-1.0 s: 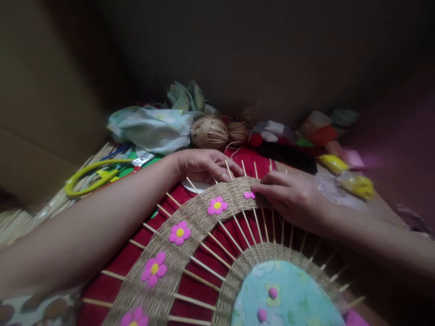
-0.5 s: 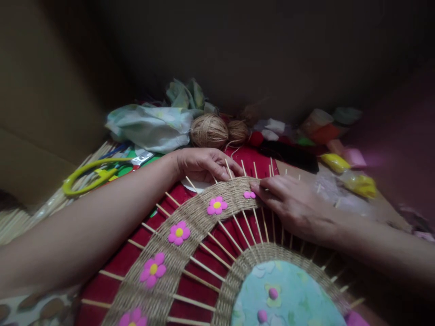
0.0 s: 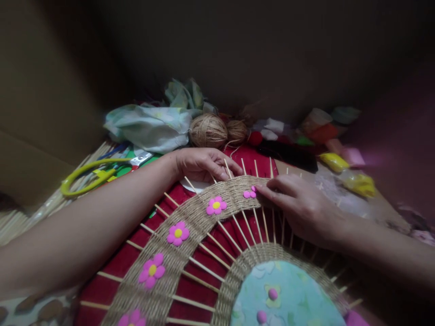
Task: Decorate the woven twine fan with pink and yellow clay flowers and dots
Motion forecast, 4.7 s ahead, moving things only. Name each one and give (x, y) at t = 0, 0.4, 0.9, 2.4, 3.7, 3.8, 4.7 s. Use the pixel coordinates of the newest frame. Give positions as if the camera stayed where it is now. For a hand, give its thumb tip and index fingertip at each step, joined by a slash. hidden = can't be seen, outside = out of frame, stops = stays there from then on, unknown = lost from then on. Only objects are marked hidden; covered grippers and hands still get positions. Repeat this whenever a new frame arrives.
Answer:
small pink clay ball: (273, 294) (273, 294) hidden (252, 188) (256, 190) (256, 188) hidden
small pink clay ball: (262, 317) (262, 317) (262, 317) (262, 317) (262, 317) (262, 317) (250, 194)
right hand: (272, 198)/(255, 191) (270, 200)/(256, 198) (289, 315)/(294, 317) (264, 192)/(239, 193) (281, 207)/(256, 201) (283, 250)/(266, 256) (250, 188)/(246, 191)

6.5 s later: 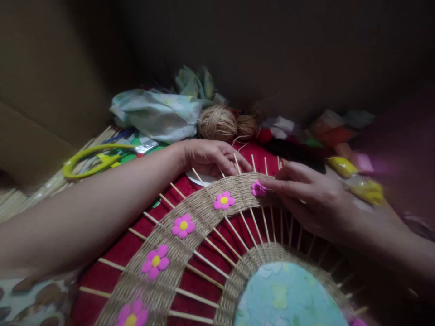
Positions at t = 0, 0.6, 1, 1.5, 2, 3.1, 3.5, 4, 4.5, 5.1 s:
woven twine fan: (258, 251) (261, 250) (277, 245) (294, 249) (287, 279) stops
opened yellow clay packet: (368, 190) (368, 190) (374, 188) (378, 186) (395, 182) (374, 266) (408, 281) (400, 303) (419, 312) outside
left hand: (235, 175)/(252, 172) (236, 175)/(252, 172) (239, 173)/(254, 171) (238, 165)/(251, 161) unknown
right hand: (280, 189)/(260, 187) (271, 202)/(254, 187) (365, 161)/(345, 154) (375, 193)/(369, 183) (389, 189)/(391, 192) (380, 275)/(385, 279) (408, 294)/(402, 279) (429, 296)/(378, 268) outside/(389, 266) outside/(398, 284)

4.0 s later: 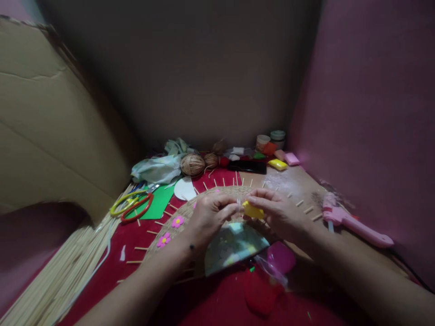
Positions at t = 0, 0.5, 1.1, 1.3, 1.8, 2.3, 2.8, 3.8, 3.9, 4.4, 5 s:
small yellow clay ball: hidden hidden hidden (232, 203) (233, 200) hidden hidden (226, 197) (226, 197) (223, 193) (220, 189)
left hand: (239, 206)/(240, 213) (241, 208)/(246, 209) (242, 211)/(241, 214) (239, 206)/(235, 208) (233, 199)/(231, 202) (237, 205)/(238, 202) (237, 207)/(243, 206) (229, 200)/(228, 199) (229, 200)/(229, 198) (230, 198)/(230, 196) (222, 187)/(223, 192)
right hand: (248, 199)/(249, 202) (246, 204)/(249, 199) (248, 204)/(252, 203) (249, 202)/(254, 200) (252, 199)/(256, 197) (251, 200)/(255, 198) (247, 202)/(251, 201) (249, 200)/(253, 198) (247, 203)/(251, 202) stops

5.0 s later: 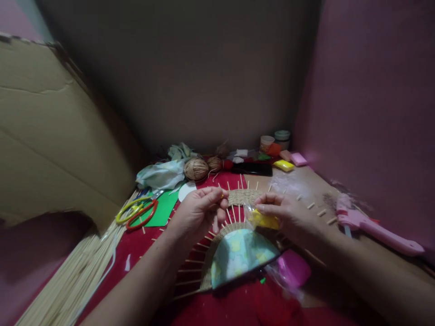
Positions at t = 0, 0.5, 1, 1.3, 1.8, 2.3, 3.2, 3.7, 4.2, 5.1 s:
woven twine fan: (227, 229) (227, 229) (227, 229) (227, 229) (227, 229) (227, 229) (227, 229) (228, 232) (225, 224) (238, 236)
opened yellow clay packet: (264, 218) (263, 211) (258, 214) (263, 217) (285, 177) (287, 179) stops
small yellow clay ball: (225, 194) hidden hidden hidden hidden hidden hidden hidden (211, 168) (228, 178)
left hand: (226, 192)/(228, 197) (236, 205)/(237, 203) (251, 211)/(241, 217) (232, 198)/(231, 195) (221, 189)/(218, 194) (215, 179)/(219, 193) (213, 183)/(210, 185) (214, 186)/(214, 183) (194, 161)/(212, 176) (206, 172)/(231, 189)
right hand: (254, 207)/(257, 207) (258, 200)/(256, 195) (254, 205)/(254, 201) (257, 205)/(256, 200) (276, 171)/(279, 172) (245, 186)/(241, 182) (227, 185)/(231, 191) (224, 180)/(226, 181) (213, 170)/(211, 172) (228, 181)/(230, 178)

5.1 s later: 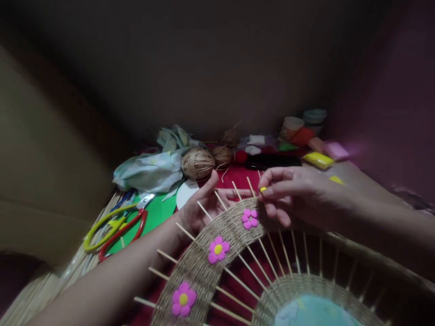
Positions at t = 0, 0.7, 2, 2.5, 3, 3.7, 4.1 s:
woven twine fan: (280, 284) (283, 283) (282, 289) (280, 292) stops
small yellow clay ball: (263, 190) (267, 200) (250, 217) (251, 217) (252, 218) (253, 219) (254, 220)
right hand: (264, 196)/(265, 189) (267, 203)/(263, 200) (266, 216)/(244, 218) (267, 235)/(256, 230) (266, 240)/(248, 224) (267, 239)/(248, 222) (267, 229)/(255, 214)

